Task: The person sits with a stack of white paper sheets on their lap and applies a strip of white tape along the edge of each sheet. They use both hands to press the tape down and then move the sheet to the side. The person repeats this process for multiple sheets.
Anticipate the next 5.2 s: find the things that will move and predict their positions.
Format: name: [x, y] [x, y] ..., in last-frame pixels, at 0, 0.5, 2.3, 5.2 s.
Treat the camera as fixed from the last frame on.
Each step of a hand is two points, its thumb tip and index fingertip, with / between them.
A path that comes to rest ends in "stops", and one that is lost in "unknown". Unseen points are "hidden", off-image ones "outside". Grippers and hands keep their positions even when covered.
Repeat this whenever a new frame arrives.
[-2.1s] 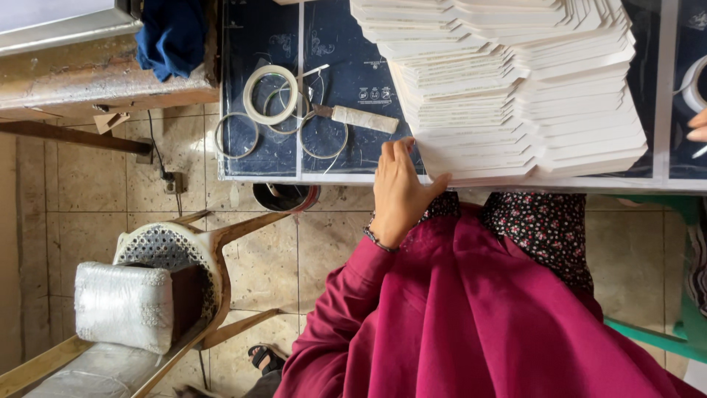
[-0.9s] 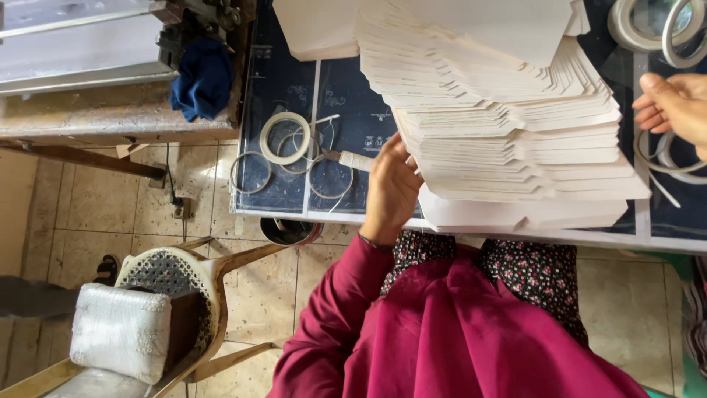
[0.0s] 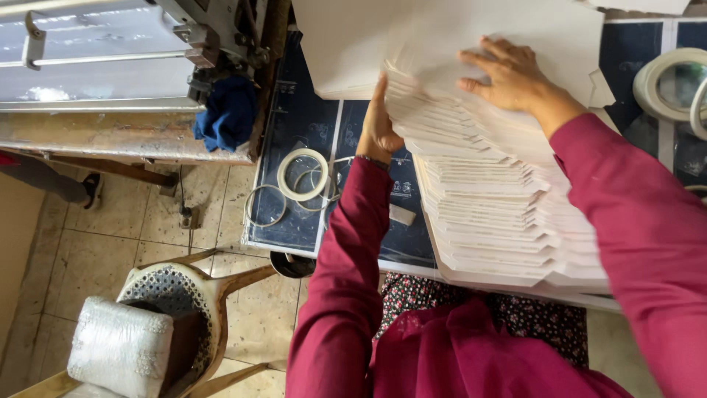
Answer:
thick stack of taped white sheets: [508, 138] [516, 170] [593, 109] [565, 159]
left hand: [388, 66]/[434, 66] [426, 181]/[409, 152] [477, 77]/[442, 14] [454, 159]/[440, 124]
right hand: [452, 85]/[452, 55] [574, 99]/[585, 109] [685, 113]/outside [700, 225]/outside

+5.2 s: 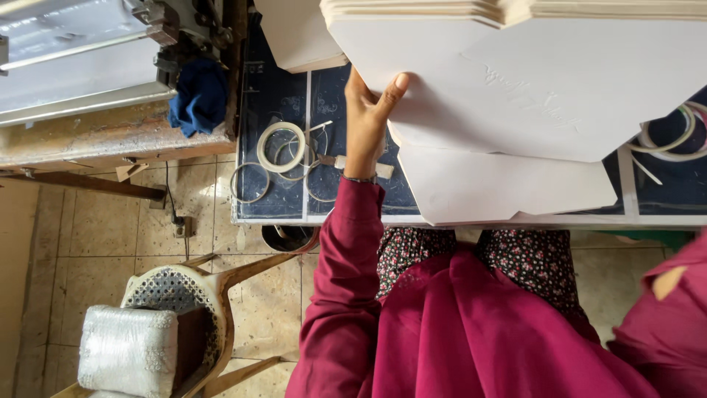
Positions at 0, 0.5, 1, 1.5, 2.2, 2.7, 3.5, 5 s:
thick stack of taped white sheets: [508, 72] [517, 78] [504, 91] [504, 85] [481, 87] [351, 30] [308, 6] [364, 53]
thin white tape roll: [661, 130] hidden hidden hidden hidden hidden hidden [689, 167]
left hand: [406, 84]/[392, 58] [433, 92]/[422, 70] [407, 105]/[387, 74] [429, 131]/[421, 120] [436, 164]/[433, 147] [287, 14]/[292, 40] [271, 25]/[264, 32] [516, 214]/[513, 187]
right hand: [643, 123]/[685, 95] [587, 92]/[644, 125] [576, 125]/[623, 136] [574, 138]/[630, 101] [561, 158]/[587, 155] [436, 31]/[441, 13] outside [656, 190]/[664, 172]

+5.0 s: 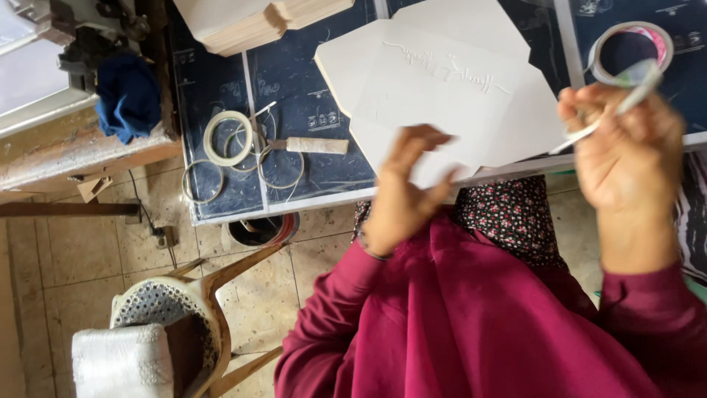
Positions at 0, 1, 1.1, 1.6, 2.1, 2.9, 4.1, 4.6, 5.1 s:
thin white tape roll: [630, 94] [476, 173] [465, 175] [456, 182] [548, 165] [529, 151] [529, 198] [492, 180] [476, 188]
left hand: [461, 175]/[454, 146] [385, 201]/[389, 193] [383, 203]/[388, 196] [384, 206]/[396, 198] [375, 201]/[400, 194] [429, 168]/[444, 158] [463, 155]/[454, 155] [374, 168]/[375, 170] [398, 190]/[390, 187]
right hand: [602, 126]/[609, 104] [423, 183]/[426, 186] [415, 186]/[420, 187] [408, 188]/[415, 192] [482, 165]/[501, 176] [461, 149]/[485, 152] [500, 162]/[507, 170] [434, 177]/[438, 188] [421, 179]/[431, 186]

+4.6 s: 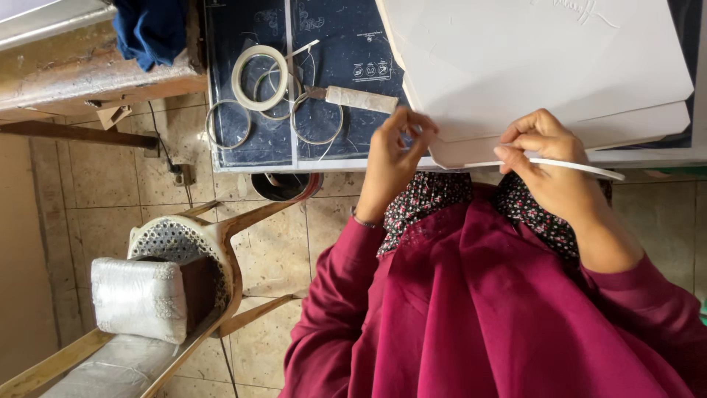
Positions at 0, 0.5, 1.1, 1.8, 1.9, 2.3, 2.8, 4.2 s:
thin white tape roll: [574, 168] [547, 174] [613, 187] [631, 179] [622, 186] [622, 174] [540, 174] [623, 161]
white embossed paper sheet: [536, 55] [536, 55] [536, 55] [541, 37] [542, 37] [536, 43] [536, 43] [552, 32]
left hand: [432, 136]/[433, 138] [454, 164]/[445, 160] [472, 169]/[484, 161] [532, 134]/[525, 130] [537, 133]/[523, 129] [512, 112]/[512, 113] [449, 164]/[439, 158] [481, 142]/[492, 115]
right hand: [501, 155]/[501, 169] [479, 155]/[490, 164] [537, 148]/[575, 162] [582, 122]/[576, 130] [574, 128]/[579, 128] [550, 131]/[546, 164] [471, 149]/[487, 168] [572, 121]/[568, 129]

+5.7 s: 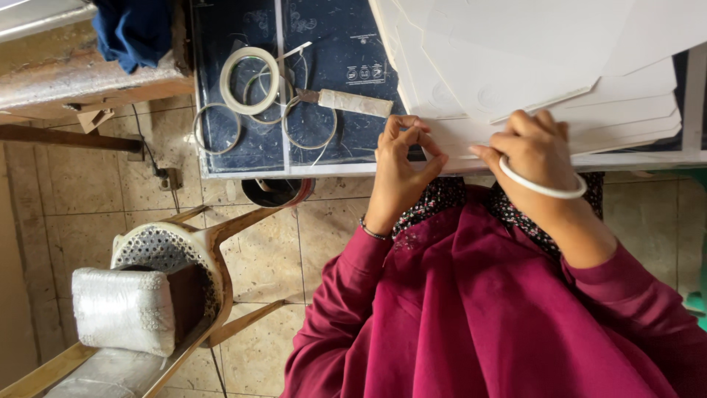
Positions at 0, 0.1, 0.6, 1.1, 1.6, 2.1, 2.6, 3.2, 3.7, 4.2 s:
thin white tape roll: [542, 178] [587, 170] [613, 179] [622, 170] [615, 196] [549, 172] [608, 171] [632, 177] [634, 173] [608, 216]
left hand: [447, 166]/[436, 160] [443, 166]/[436, 164] [482, 182]/[491, 162] [493, 143]/[495, 132] [534, 137]/[524, 134] [434, 155]/[430, 152] [449, 168]/[441, 166] [527, 193]/[547, 174] [523, 140]/[522, 130] [534, 142]/[523, 137]
right hand: [477, 155]/[500, 165] [512, 151]/[530, 157] [529, 152]/[571, 163] [576, 143]/[574, 140] [589, 145]/[589, 162] [475, 151]/[484, 175] [533, 145]/[552, 156] [546, 160]/[576, 152] [579, 125]/[563, 126] [604, 169]/[584, 187]

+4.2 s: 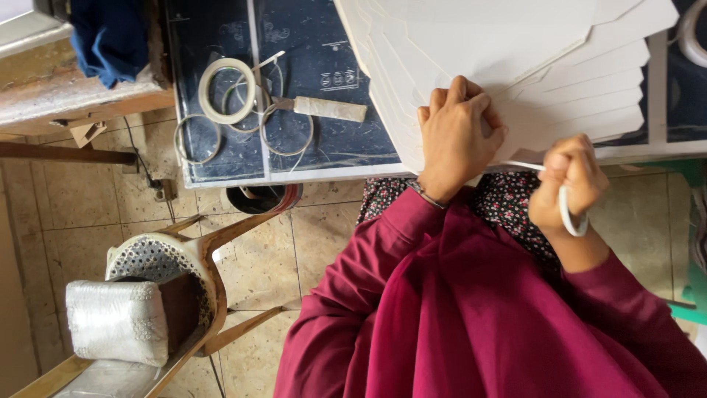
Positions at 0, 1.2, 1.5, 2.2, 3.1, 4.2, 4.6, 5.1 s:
thin white tape roll: [572, 210] [580, 185] [585, 185] [588, 188] [506, 185] [577, 173] [588, 190] [538, 188]
left hand: [504, 139]/[492, 135] [424, 173]/[423, 174] [490, 184]/[511, 168] [501, 139]/[487, 135] [420, 173]/[411, 169] [483, 201]/[477, 198] [497, 143]/[486, 137] [410, 132]/[409, 129]
right hand: [565, 164]/[551, 182] [503, 155]/[543, 163] [512, 157]/[540, 160] [544, 135]/[551, 126] [447, 161]/[461, 175] [538, 120]/[532, 142] [541, 140]/[550, 150] [472, 165]/[473, 185]

